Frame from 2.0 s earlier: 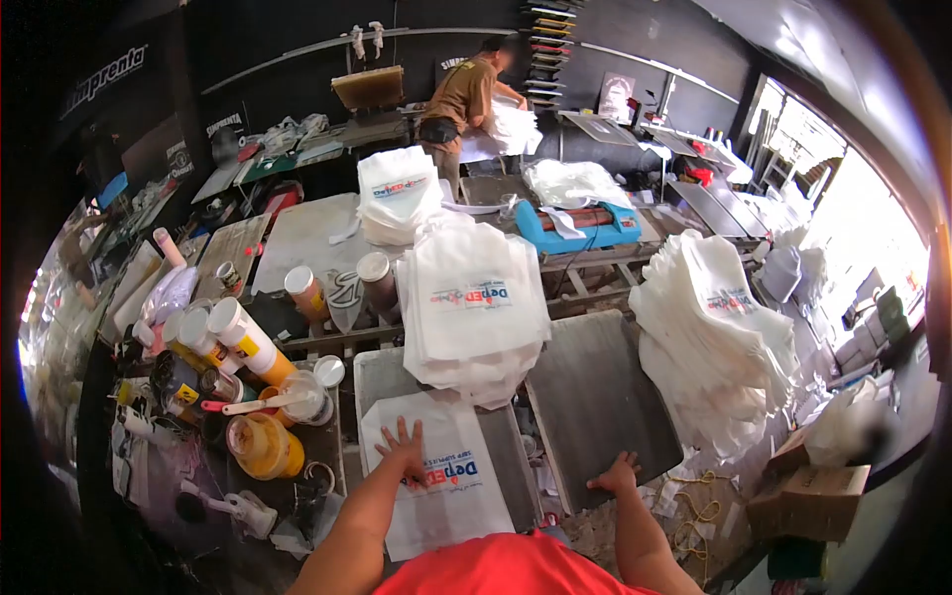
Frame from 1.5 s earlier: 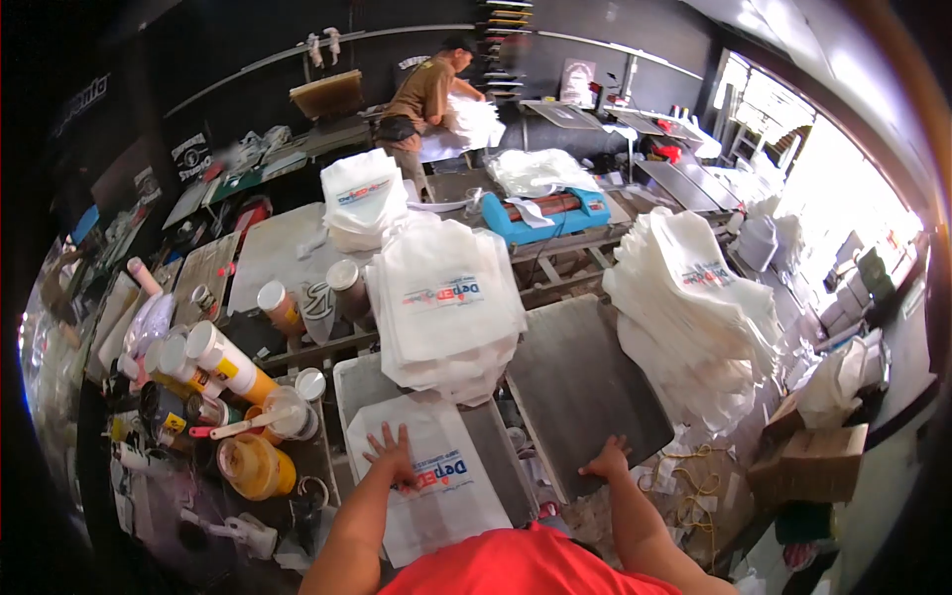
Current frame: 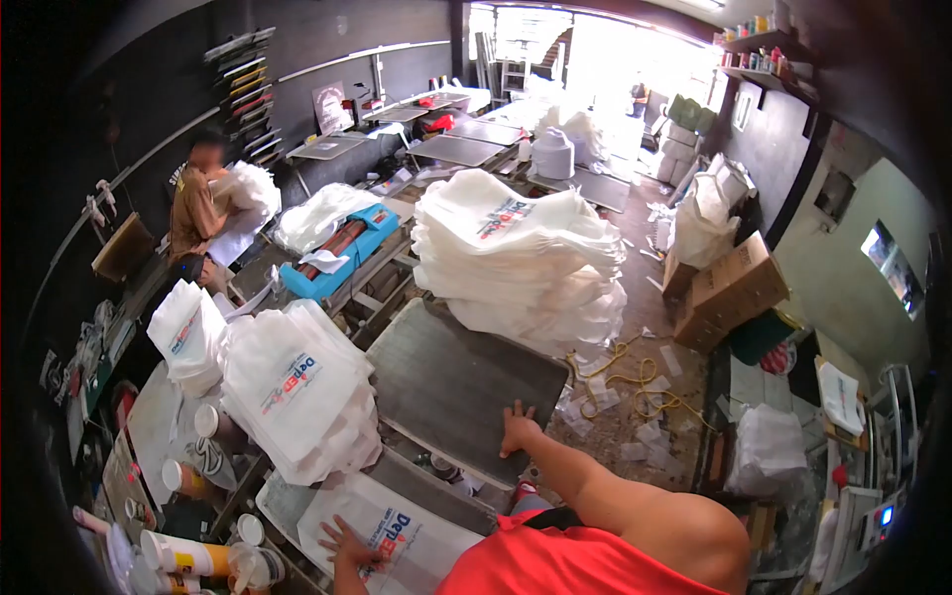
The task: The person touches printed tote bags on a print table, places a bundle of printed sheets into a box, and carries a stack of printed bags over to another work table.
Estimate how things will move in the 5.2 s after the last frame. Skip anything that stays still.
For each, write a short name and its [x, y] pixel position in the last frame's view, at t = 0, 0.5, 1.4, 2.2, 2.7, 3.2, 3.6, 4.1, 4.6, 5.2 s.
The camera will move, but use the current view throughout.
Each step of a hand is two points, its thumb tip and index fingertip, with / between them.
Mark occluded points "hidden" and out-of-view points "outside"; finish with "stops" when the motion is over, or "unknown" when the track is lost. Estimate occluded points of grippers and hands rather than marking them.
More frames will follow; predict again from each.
right hand: [506, 450]/[506, 405] [505, 451]/[506, 405] [504, 451]/[506, 405] [505, 451]/[507, 404] [505, 453]/[510, 408] [639, 348]/[640, 332] [869, 292]/[890, 287] [888, 287]/[905, 286] [879, 266]/[894, 259] [834, 242]/[823, 232]

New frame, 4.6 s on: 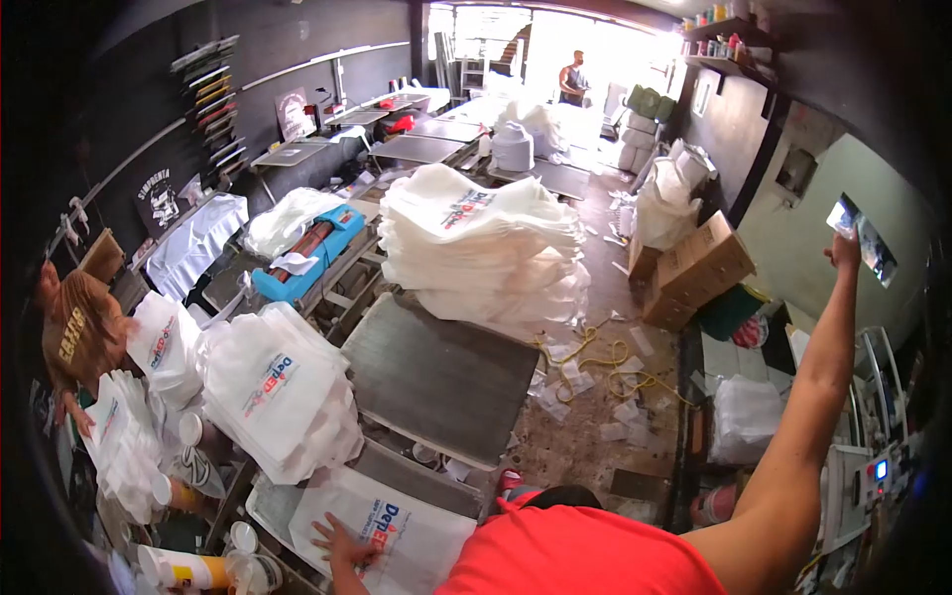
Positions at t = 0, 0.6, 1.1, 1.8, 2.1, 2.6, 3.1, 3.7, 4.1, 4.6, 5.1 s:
right hand: [837, 226]/[854, 219] [784, 201]/[773, 193] outside/[635, 558] [706, 485]/[717, 474] [669, 474]/[663, 477] [734, 169]/[733, 163] unknown

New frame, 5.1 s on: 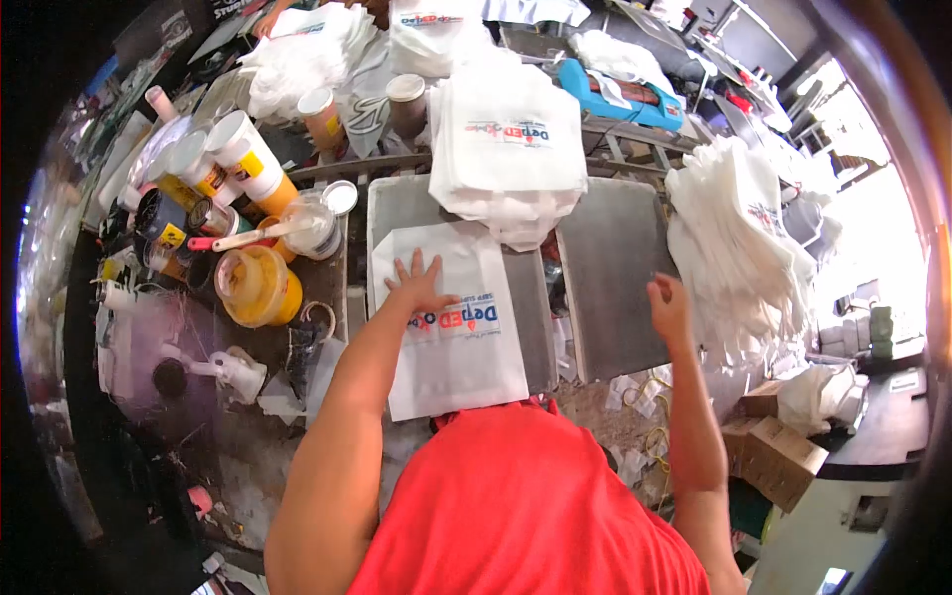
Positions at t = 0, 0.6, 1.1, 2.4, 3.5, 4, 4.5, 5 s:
left hand: [456, 304]/[434, 254] [467, 287]/[462, 253] [466, 285]/[467, 252] [468, 289]/[475, 260] [478, 303]/[482, 269] stops
right hand: [652, 285]/[657, 278] [608, 330]/[627, 321] [604, 329]/[625, 318] [604, 334]/[626, 326] unknown

